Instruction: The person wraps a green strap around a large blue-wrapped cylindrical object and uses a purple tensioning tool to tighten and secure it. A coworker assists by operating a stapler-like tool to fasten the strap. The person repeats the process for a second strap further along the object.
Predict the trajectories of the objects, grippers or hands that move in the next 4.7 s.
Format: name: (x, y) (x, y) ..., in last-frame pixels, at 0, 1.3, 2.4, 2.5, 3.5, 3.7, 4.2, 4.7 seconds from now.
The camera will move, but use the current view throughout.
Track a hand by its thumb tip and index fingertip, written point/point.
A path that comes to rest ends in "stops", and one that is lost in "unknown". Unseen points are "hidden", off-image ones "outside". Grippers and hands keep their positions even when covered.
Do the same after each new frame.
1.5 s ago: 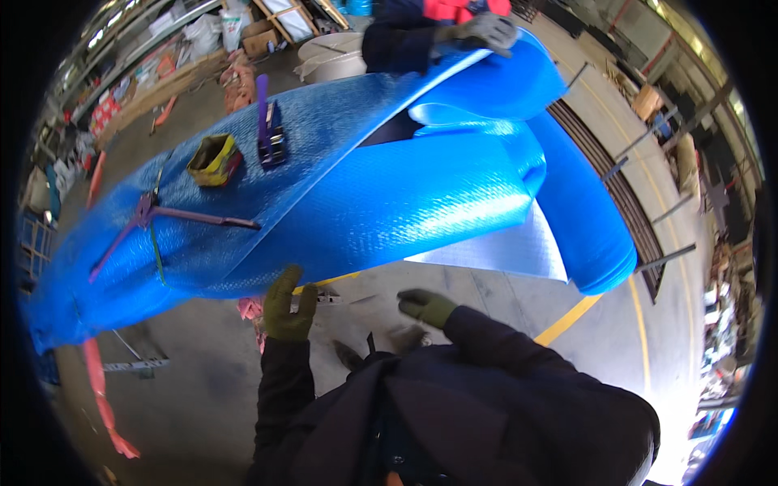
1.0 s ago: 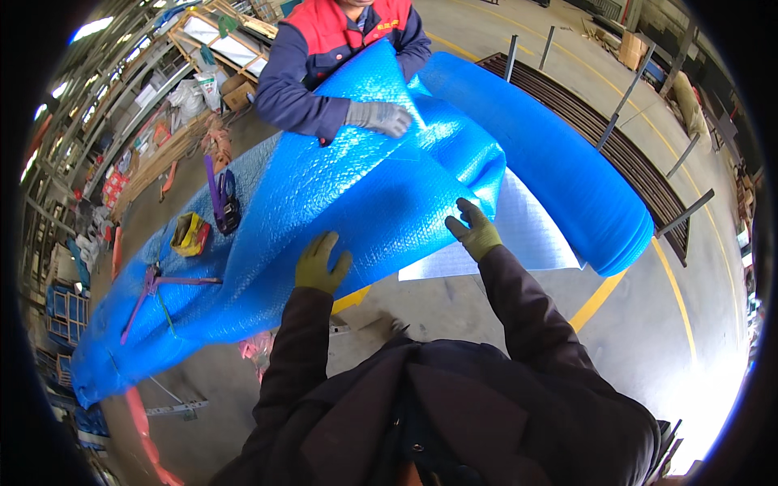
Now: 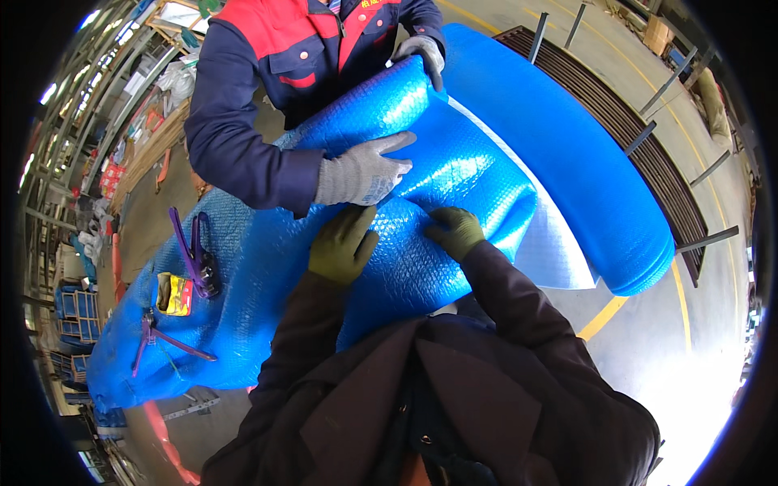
blue bubble wrap sheet: (371, 225) (338, 201) (311, 228) (312, 229) (351, 220) (350, 223) (335, 224) (324, 227)
left hand: (375, 235)/(369, 208) (351, 237)/(350, 211) (383, 265)/(382, 249) (388, 266)/(386, 250) (412, 282)/(399, 250) stops
right hand: (427, 231)/(429, 217) (423, 217)/(420, 198) (400, 192)/(409, 174) (402, 193)/(411, 175) (453, 182)/(485, 178) (454, 185)/(486, 184) (410, 248)/(412, 221) (411, 255)/(404, 240)

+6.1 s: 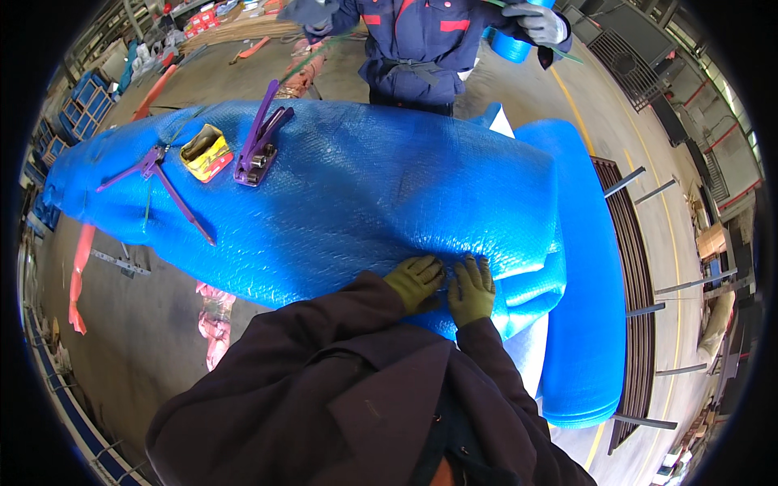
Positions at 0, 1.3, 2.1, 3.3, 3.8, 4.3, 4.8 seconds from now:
green plastic strap: (304, 63) (304, 63) (304, 63) (451, 296) (444, 273) (430, 239) (391, 171)
right hand: (455, 279)/(458, 265) (449, 280)/(455, 263) (433, 318)/(432, 304) (441, 341)/(444, 337) (417, 346)/(413, 343) (439, 322)/(436, 315) (472, 217)/(477, 199)

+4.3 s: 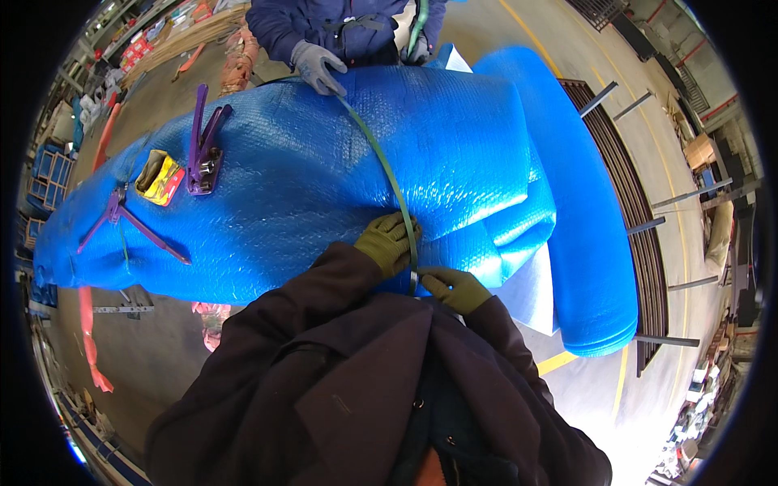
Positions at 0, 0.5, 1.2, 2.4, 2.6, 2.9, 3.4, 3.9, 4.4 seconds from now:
green plastic strap: (399, 194) (350, 141) stops
left hand: (407, 255)/(420, 231) (409, 252)/(418, 235) (414, 230)/(424, 222) (424, 208)/(426, 204) (424, 207)/(425, 203) (424, 211)/(424, 207) (411, 212)/(419, 212) (410, 217)/(421, 215) (414, 219)/(423, 215)
right hand: (426, 280)/(423, 272) (431, 161)/(432, 141) (408, 135)/(410, 119) (408, 157)/(415, 124) (407, 155)/(415, 121) (406, 157)/(411, 123) (399, 151)/(410, 122) stops

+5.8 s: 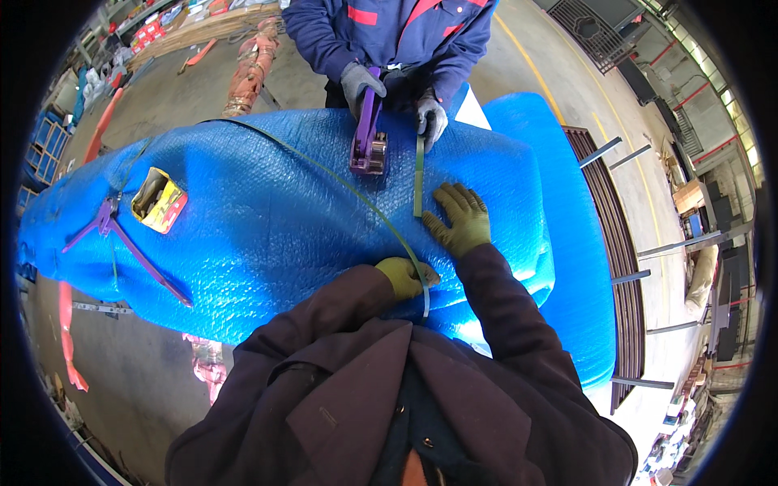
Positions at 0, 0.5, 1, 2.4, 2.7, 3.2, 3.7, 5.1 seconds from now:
left hand: (427, 285)/(432, 281) (429, 285)/(434, 282) (428, 285)/(435, 281) (428, 286)/(435, 281) (429, 286)/(436, 281) (401, 282)/(400, 276) (411, 217)/(410, 186) (418, 210)/(411, 187)

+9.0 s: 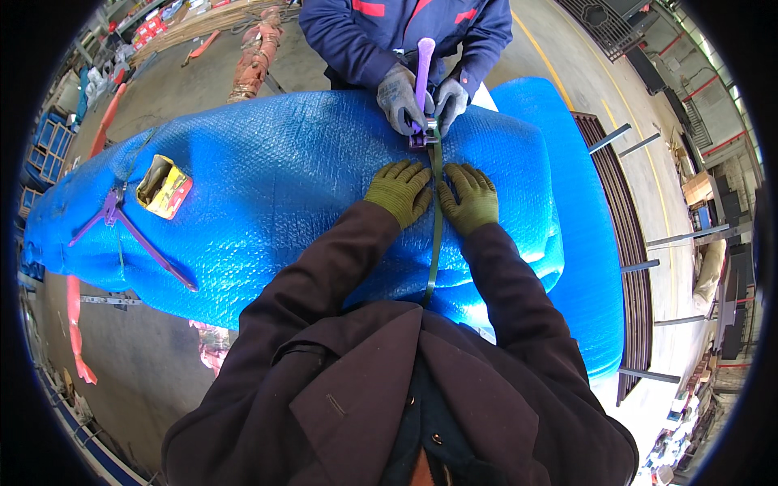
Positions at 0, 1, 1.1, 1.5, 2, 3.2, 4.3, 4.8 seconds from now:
small yellow cardboard box: (164, 187) (152, 188) (153, 186) (178, 156) (228, 151) (252, 156) stops
left hand: (427, 193)/(427, 170) (202, 172)/(173, 157) (195, 171)/(170, 163) (223, 155)/(216, 146) (269, 166)/(262, 157) (250, 155)/(250, 144) (251, 158)/(253, 150) (252, 163)/(255, 156)

